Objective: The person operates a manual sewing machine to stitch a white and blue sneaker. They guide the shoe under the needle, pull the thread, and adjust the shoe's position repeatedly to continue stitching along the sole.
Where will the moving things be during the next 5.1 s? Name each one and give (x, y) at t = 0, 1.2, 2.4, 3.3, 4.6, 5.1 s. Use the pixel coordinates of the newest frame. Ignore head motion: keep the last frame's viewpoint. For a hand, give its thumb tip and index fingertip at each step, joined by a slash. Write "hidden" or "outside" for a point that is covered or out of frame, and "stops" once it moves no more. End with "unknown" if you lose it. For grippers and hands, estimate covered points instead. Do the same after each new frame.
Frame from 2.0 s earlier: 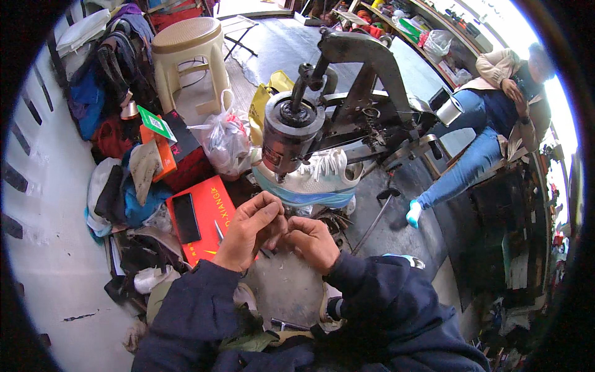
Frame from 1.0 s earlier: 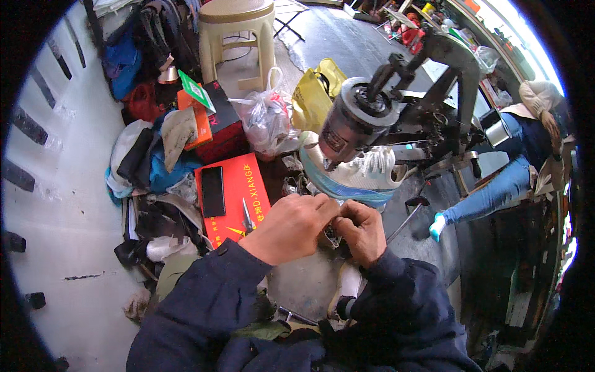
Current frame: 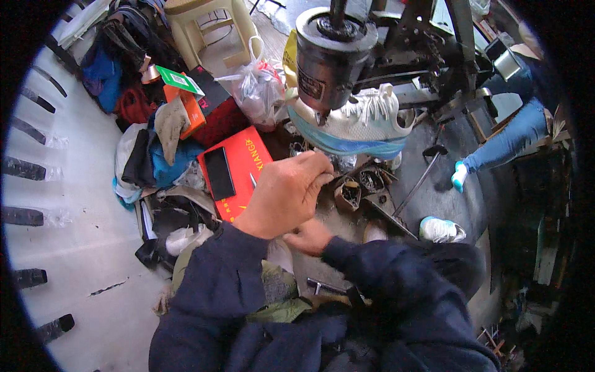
black-handled scissors: (255, 184) (349, 242) (260, 198) stops
thin white sewing thread: (333, 173) (341, 175) (334, 161) (355, 188) (355, 164) (316, 107)
left hand: (325, 176)/(324, 171) (332, 179)/(333, 175) (327, 188)/(332, 180) (339, 228)/(348, 220) (340, 178)/(337, 172) (314, 119)/(304, 110)
right hand: (286, 240)/(285, 220) (344, 250)/(330, 255) (287, 222)/(294, 214) (358, 163)/(359, 168) (365, 167)/(364, 183) (413, 123)/(411, 103)

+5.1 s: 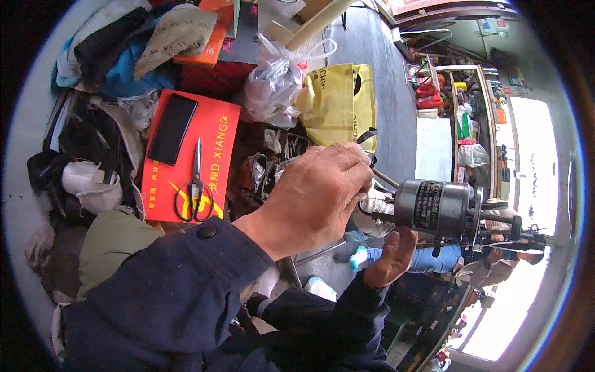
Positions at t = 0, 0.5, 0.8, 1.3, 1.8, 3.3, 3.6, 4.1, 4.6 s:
right hand: (396, 235)/(404, 220) (389, 231)/(397, 214) stops

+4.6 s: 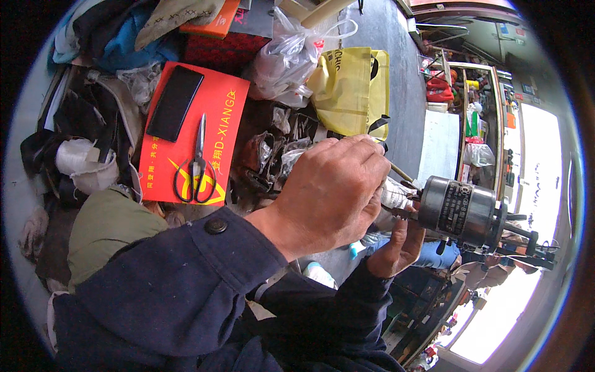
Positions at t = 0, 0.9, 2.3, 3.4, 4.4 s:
thin white sewing thread: (390, 188) (391, 189) (392, 188) (394, 184) (371, 151)
left hand: (372, 188)/(375, 176) (373, 188)/(377, 176) (373, 188)/(378, 178) (378, 188)/(382, 177) (361, 149)/(389, 150)
right hand: (401, 222)/(414, 204) (402, 224)/(418, 204) (402, 222)/(417, 205) (392, 209)/(402, 190) (380, 190)/(382, 180)

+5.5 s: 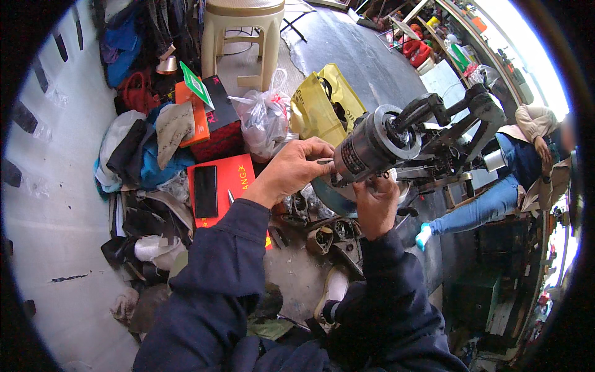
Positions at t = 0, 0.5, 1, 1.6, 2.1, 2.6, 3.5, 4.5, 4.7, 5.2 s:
white and blue sneaker: (342, 191) (342, 191) (342, 191) (342, 191) (342, 191) (342, 191) (367, 195) (364, 196) (364, 196) (358, 193)
thin white sewing thread: (329, 163) (322, 163) (305, 162) (318, 160) (305, 162) (302, 162) hidden hidden hidden hidden
sewing machine hand-crank wheel: (444, 181) (444, 181) (458, 178) (450, 181) (446, 180) (460, 179) (442, 182) (452, 179) (446, 180) (436, 181)
left hand: (338, 171)/(342, 163) (328, 169)/(332, 163) (317, 168)/(326, 157) (329, 168)/(334, 163) (321, 167)/(327, 157) (319, 166)/(325, 158) (328, 172)/(332, 160) (339, 168)/(338, 162) (335, 169)/(337, 162) (313, 164)/(322, 145)
right hand: (353, 182)/(356, 171) (443, 199)/(443, 191) (449, 179)/(439, 164) (475, 186)/(466, 184) (472, 190)/(464, 185) (459, 179)/(449, 196) (435, 200)/(435, 197) (466, 185)/(465, 187) (449, 204)/(449, 186) (415, 195)/(414, 199)

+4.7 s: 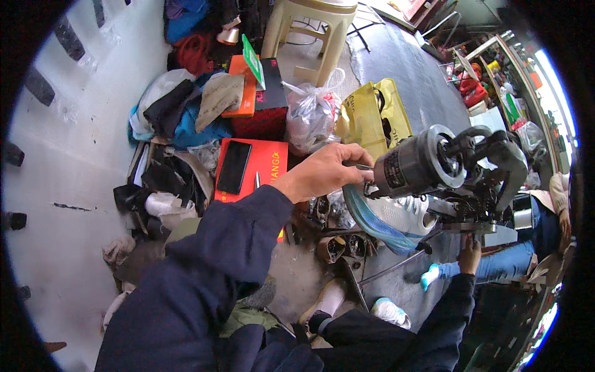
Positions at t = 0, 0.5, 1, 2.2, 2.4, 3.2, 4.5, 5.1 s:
left hand: (370, 180)/(374, 174) (350, 168)/(364, 152) (349, 209)/(354, 194) (342, 177)/(347, 150) (339, 175)/(344, 147) (337, 173)/(343, 149) (338, 170)/(344, 152) (338, 169)/(343, 147)
right hand: (464, 252)/(470, 234) (436, 232)/(434, 236) (433, 231)/(430, 235) (482, 236)/(480, 237) (446, 234)/(445, 233) (469, 236)/(465, 234) (433, 238)/(434, 233) (434, 237)/(432, 234)

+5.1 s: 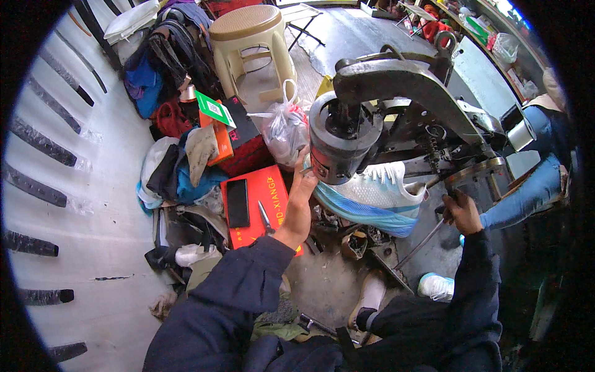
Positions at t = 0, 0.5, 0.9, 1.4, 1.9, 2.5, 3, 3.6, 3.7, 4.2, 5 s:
left hand: (311, 174)/(312, 151) (309, 170)/(308, 149) (308, 170)/(312, 151) (310, 170)/(310, 146) (299, 162)/(320, 153) (334, 202)/(324, 154) (359, 204)/(324, 154) (354, 206)/(319, 153) (354, 207)/(320, 152) (311, 188)/(320, 136) (312, 160)/(331, 154)
right hand: (448, 196)/(447, 194) (446, 196)/(445, 195) (481, 180)/(480, 177) (498, 173)/(495, 175) (447, 193)/(446, 195) (501, 172)/(501, 171) (454, 189)/(453, 193) (452, 194)/(451, 198) (459, 189)/(457, 194) (468, 188)/(467, 189) (502, 172)/(500, 174)

